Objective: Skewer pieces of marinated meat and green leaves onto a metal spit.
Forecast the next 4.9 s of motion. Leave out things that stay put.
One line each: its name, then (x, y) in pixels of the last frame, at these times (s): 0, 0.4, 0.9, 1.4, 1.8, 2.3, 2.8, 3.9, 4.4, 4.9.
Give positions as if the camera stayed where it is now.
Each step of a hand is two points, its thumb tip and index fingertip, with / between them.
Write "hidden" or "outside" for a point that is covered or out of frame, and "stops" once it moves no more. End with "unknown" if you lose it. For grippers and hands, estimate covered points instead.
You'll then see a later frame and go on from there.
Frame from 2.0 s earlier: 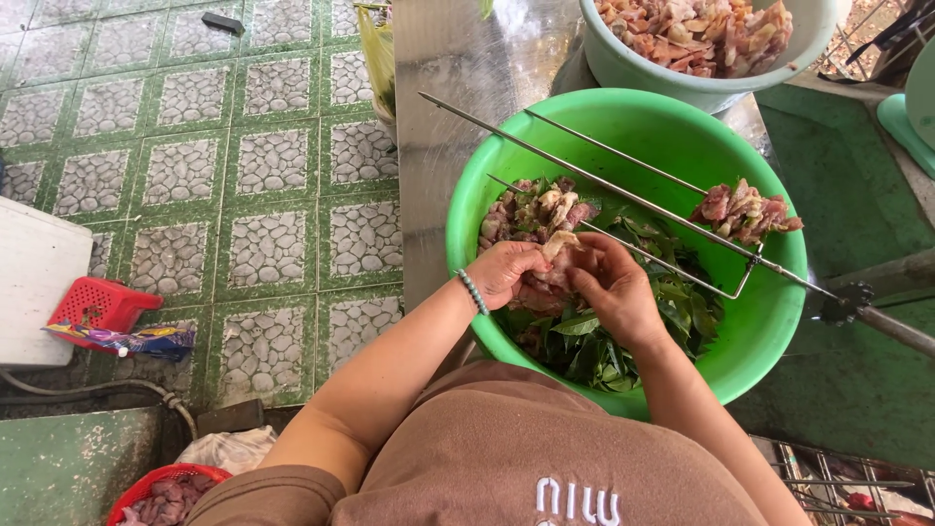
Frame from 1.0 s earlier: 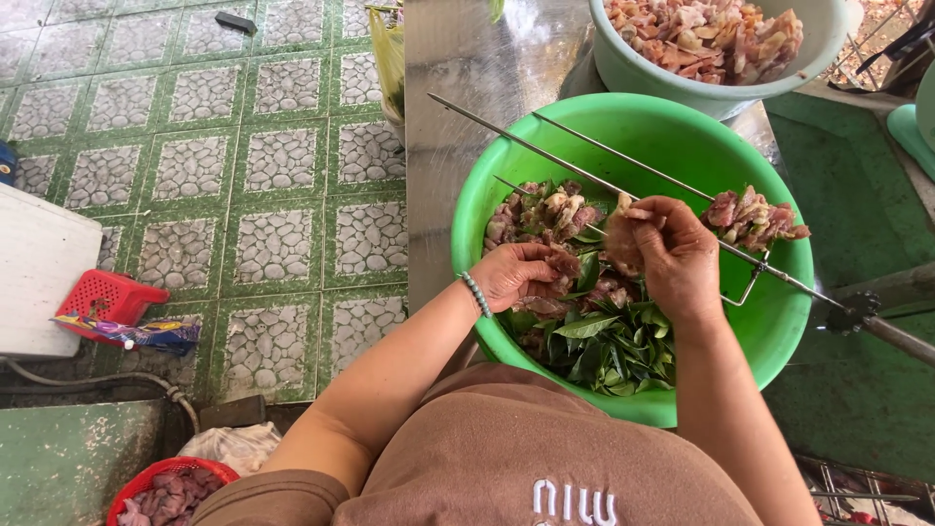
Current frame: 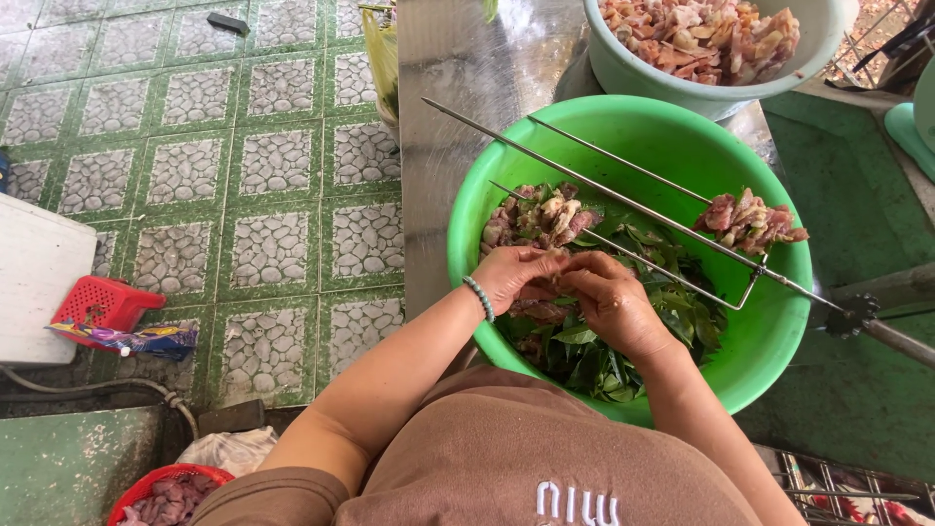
three-pronged metal spit: (707, 241) (707, 241) (707, 241) (707, 241) (707, 241) (707, 241) (707, 241) (739, 260) stops
pale fatty meat piece with leaf: (555, 269) (553, 258) (563, 262) (545, 251) (546, 257) (558, 253) (560, 251) (512, 124) (511, 113) (518, 115)
left hand: (553, 251)/(557, 268) (545, 252)/(551, 247) (559, 275)/(561, 252) (557, 256)/(552, 236) (554, 257)/(556, 248) (561, 263)/(568, 254) (567, 270)/(570, 256) (522, 128)/(507, 117) (515, 123)/(501, 102) (521, 122)/(510, 98)
right hand: (579, 290)/(563, 280) (584, 271)/(580, 266) (573, 276)/(586, 260) (591, 301)/(566, 257) (584, 334)/(562, 314) (572, 284)/(583, 272) (572, 284)/(599, 263) (765, 274)/(824, 236) (767, 277)/(821, 246) (767, 277)/(823, 244)

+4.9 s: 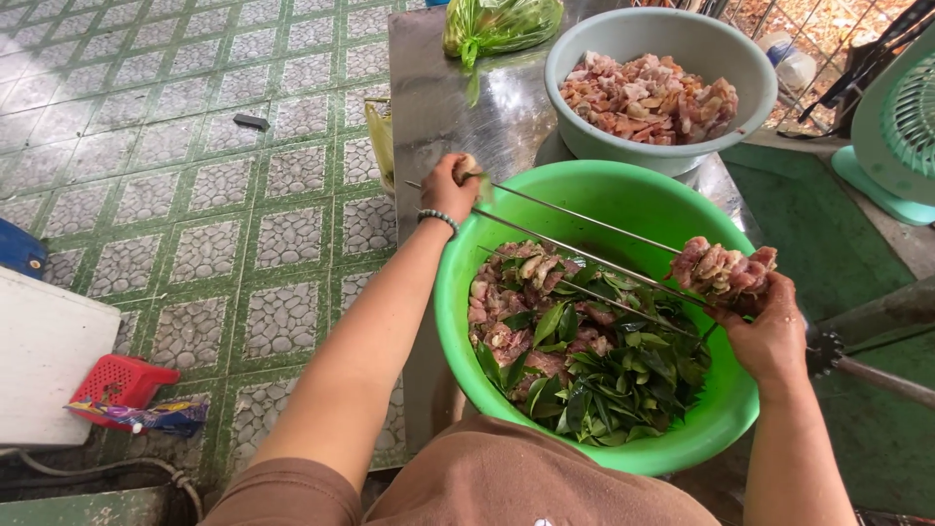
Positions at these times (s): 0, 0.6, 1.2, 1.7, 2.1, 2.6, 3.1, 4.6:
three-pronged metal spit: (678, 292) (676, 292) (662, 288) (660, 280) stops
pale fatty meat piece with leaf: (467, 171) (486, 181) (642, 242) (656, 239) stops
reddish meat piece with leaves: hidden hidden hidden hidden hidden (510, 322) (541, 301) (541, 301)
left hand: (476, 177)/(464, 156) (492, 187)/(485, 172) (635, 271)/(645, 234) (605, 255)/(614, 224) (507, 296)/(512, 298) (530, 319)/(527, 313) (529, 280)/(534, 273) (539, 313)/(541, 301)
right hand: (710, 305)/(755, 271) (713, 305)/(748, 275) (708, 306)/(739, 269) (708, 302)/(754, 255) (698, 297)/(740, 252) (722, 288)/(756, 258) (555, 327)/(551, 317) (555, 309)/(558, 308)

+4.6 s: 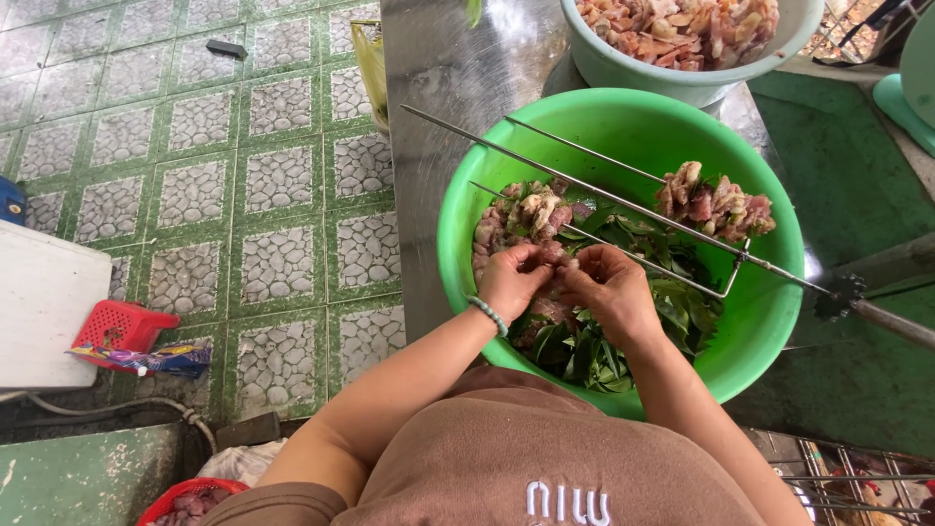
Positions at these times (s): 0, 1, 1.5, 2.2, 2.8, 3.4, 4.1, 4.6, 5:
reddish meat piece with leaves: (554, 257) (530, 250) (531, 254) (541, 250) (530, 238) (523, 248) (537, 257) (540, 255) (535, 248)
left hand: (551, 269)/(553, 257) (520, 242)/(529, 236) (527, 254)/(535, 246) (538, 257)/(541, 248) (533, 246)/(536, 236) (529, 242)/(525, 229) (545, 267)/(552, 253) (531, 254)/(534, 244) (530, 257)/(537, 239)
right hand: (571, 266)/(573, 264) (577, 287)/(550, 263) (591, 297)/(585, 283) (579, 277)/(578, 268) (559, 251)/(548, 240) (545, 308)/(534, 292) (558, 265)/(573, 265) (592, 252)/(580, 255) (552, 271)/(554, 280)

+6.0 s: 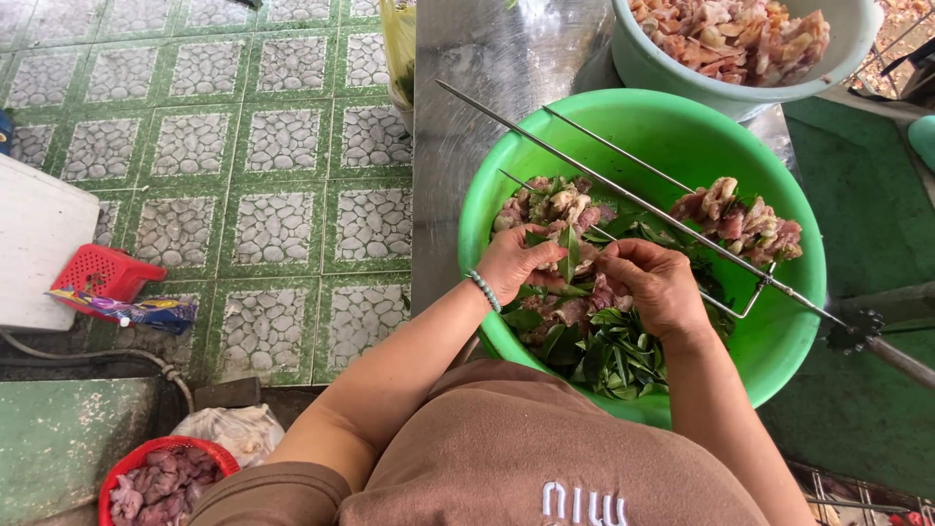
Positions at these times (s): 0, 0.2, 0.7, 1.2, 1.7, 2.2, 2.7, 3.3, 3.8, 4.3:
three-pronged metal spit: (713, 244) (713, 244) (713, 244) (713, 244) (723, 253) (742, 260) (740, 261) (727, 251) (745, 244) (744, 245)
reddish meat piece with leaves: (560, 248) (558, 249) (554, 246) (546, 243) (556, 128) (540, 113) (555, 113) (712, 188) stops
left hand: (554, 246)/(558, 236) (559, 251)/(555, 236) (569, 265)/(561, 239) (555, 252)/(555, 232) (563, 133)/(559, 121) (551, 115)/(542, 113) (565, 123)/(559, 112) (707, 229)/(711, 181) (569, 176)/(569, 175) (531, 253)/(526, 244)
right hand: (605, 260)/(603, 260) (583, 264)/(580, 262) (596, 285)/(571, 253) (690, 245)/(695, 218) (761, 270)/(774, 260) (773, 269)/(834, 237) (771, 269)/(834, 236) (758, 266)/(831, 231) (775, 262)/(828, 233) (793, 267)/(836, 245)

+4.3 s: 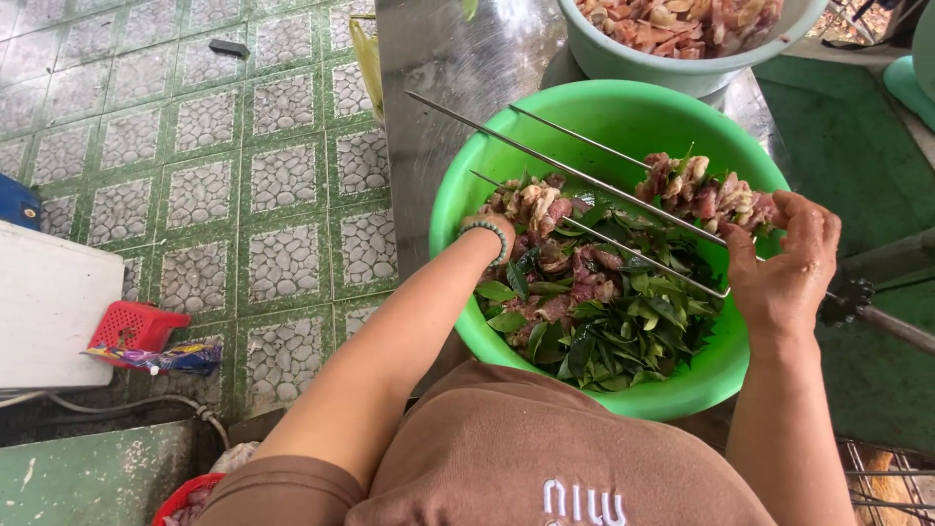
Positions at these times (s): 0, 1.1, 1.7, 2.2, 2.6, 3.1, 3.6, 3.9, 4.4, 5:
folded pink meat bundle: hidden (570, 239) (553, 225) (526, 231) (526, 237) (533, 237) (526, 234) (528, 236) (549, 253) (534, 243)
left hand: (498, 255)/(493, 246) (556, 253)/(563, 254) (551, 238)/(557, 237) (527, 235)/(535, 228) (527, 244)/(529, 241) (535, 255)/(541, 241) (531, 248)/(531, 242) (531, 252)/(536, 240) (535, 262)/(556, 254) (532, 254)/(549, 235)
right hand: (738, 238)/(773, 211) (573, 263)/(584, 195) (576, 260)/(578, 228) (598, 279)/(590, 260) (586, 286)/(578, 281) (550, 248)/(546, 243) (552, 302)/(557, 294) (585, 263)/(576, 253) (581, 231)/(577, 219) (561, 270)/(558, 242)

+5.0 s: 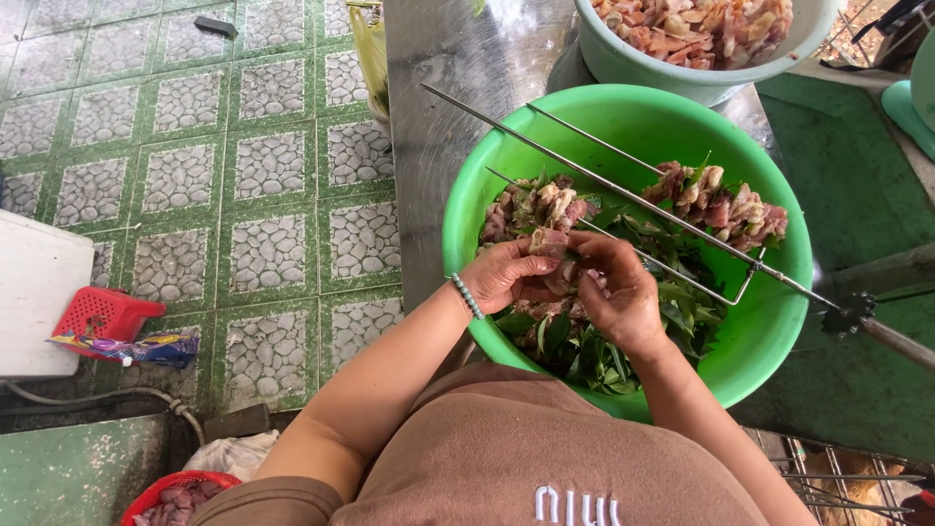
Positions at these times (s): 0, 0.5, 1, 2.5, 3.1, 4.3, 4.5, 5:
three-pronged metal spit: (704, 235) (704, 235) (704, 235) (734, 250) (727, 245) (706, 236) (715, 235) (725, 237)
folded pink meat bundle: (552, 251) (548, 255) (544, 248) (537, 117) (541, 122) (677, 176) stops
left hand: (547, 263)/(564, 244) (547, 260)/(556, 252) (547, 268)/(551, 245) (538, 123)/(536, 112) (528, 127)/(546, 117) (620, 198)/(620, 172) (580, 274)/(584, 278) (574, 268)/(569, 257)
right hand: (580, 279)/(581, 251) (605, 249)/(602, 242) (581, 264)/(579, 247) (765, 261)/(781, 233) (760, 263)/(773, 240) (739, 260)/(770, 258) (745, 256)/(775, 255) (771, 259)/(817, 243)

